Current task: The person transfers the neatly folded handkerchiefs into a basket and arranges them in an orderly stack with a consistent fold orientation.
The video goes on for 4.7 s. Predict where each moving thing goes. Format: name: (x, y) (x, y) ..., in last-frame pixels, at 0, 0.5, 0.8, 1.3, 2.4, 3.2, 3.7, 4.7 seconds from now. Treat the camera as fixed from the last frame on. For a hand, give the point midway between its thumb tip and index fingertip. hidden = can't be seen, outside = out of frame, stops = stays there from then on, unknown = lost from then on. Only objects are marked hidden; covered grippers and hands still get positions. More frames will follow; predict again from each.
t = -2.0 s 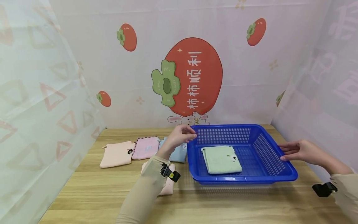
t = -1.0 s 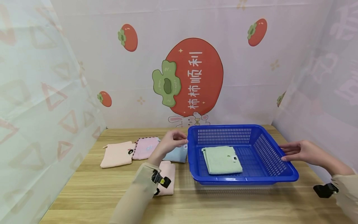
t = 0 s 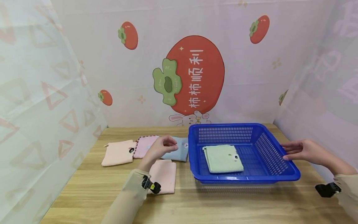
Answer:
left hand: (176, 147) (169, 150) (165, 152) (157, 157) (148, 163) (148, 165) (148, 164) (147, 170)

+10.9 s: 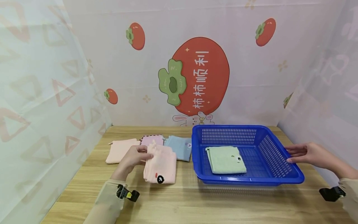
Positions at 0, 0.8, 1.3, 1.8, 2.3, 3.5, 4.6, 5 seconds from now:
folded pink handkerchief with black patch: (161, 164) (161, 159) (162, 155) (164, 152) (166, 149) (172, 142) (179, 138) (180, 136)
left hand: (151, 157) (152, 152) (153, 148) (155, 144) (157, 140) (162, 133) (170, 129) (173, 127)

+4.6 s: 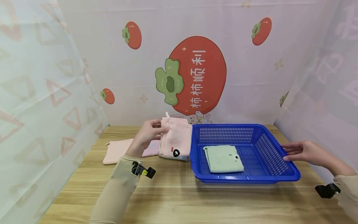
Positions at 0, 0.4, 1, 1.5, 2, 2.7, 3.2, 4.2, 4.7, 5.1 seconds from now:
folded pink handkerchief with black patch: (176, 138) (178, 136) (186, 132) (192, 133) (196, 134) (201, 134) (206, 134) (213, 138) (218, 140) (221, 141)
left hand: (167, 128) (170, 126) (177, 123) (183, 122) (187, 123) (193, 123) (198, 123) (208, 126) (212, 128) (216, 130)

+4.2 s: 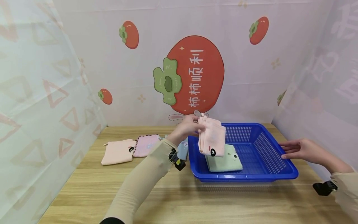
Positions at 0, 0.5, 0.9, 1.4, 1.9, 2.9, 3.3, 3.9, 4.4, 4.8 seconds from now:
folded pink handkerchief with black patch: (212, 137) (216, 139) (220, 140) (223, 142) (225, 143) (232, 147) (231, 150) (228, 151) (228, 153) (227, 155)
left hand: (206, 126) (211, 127) (215, 129) (218, 132) (220, 133) (228, 137) (227, 140) (223, 140) (221, 141) (220, 141)

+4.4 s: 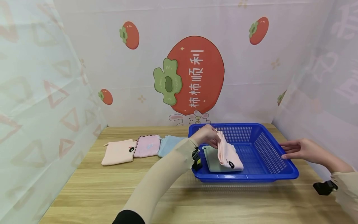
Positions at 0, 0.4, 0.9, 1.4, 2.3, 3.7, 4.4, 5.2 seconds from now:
folded pink handkerchief with black patch: (228, 153) (227, 155) (226, 157) (226, 157) (221, 157) stops
left hand: (221, 141) (220, 141) (220, 139) (217, 136) (213, 134) (204, 133) (195, 135) (183, 138)

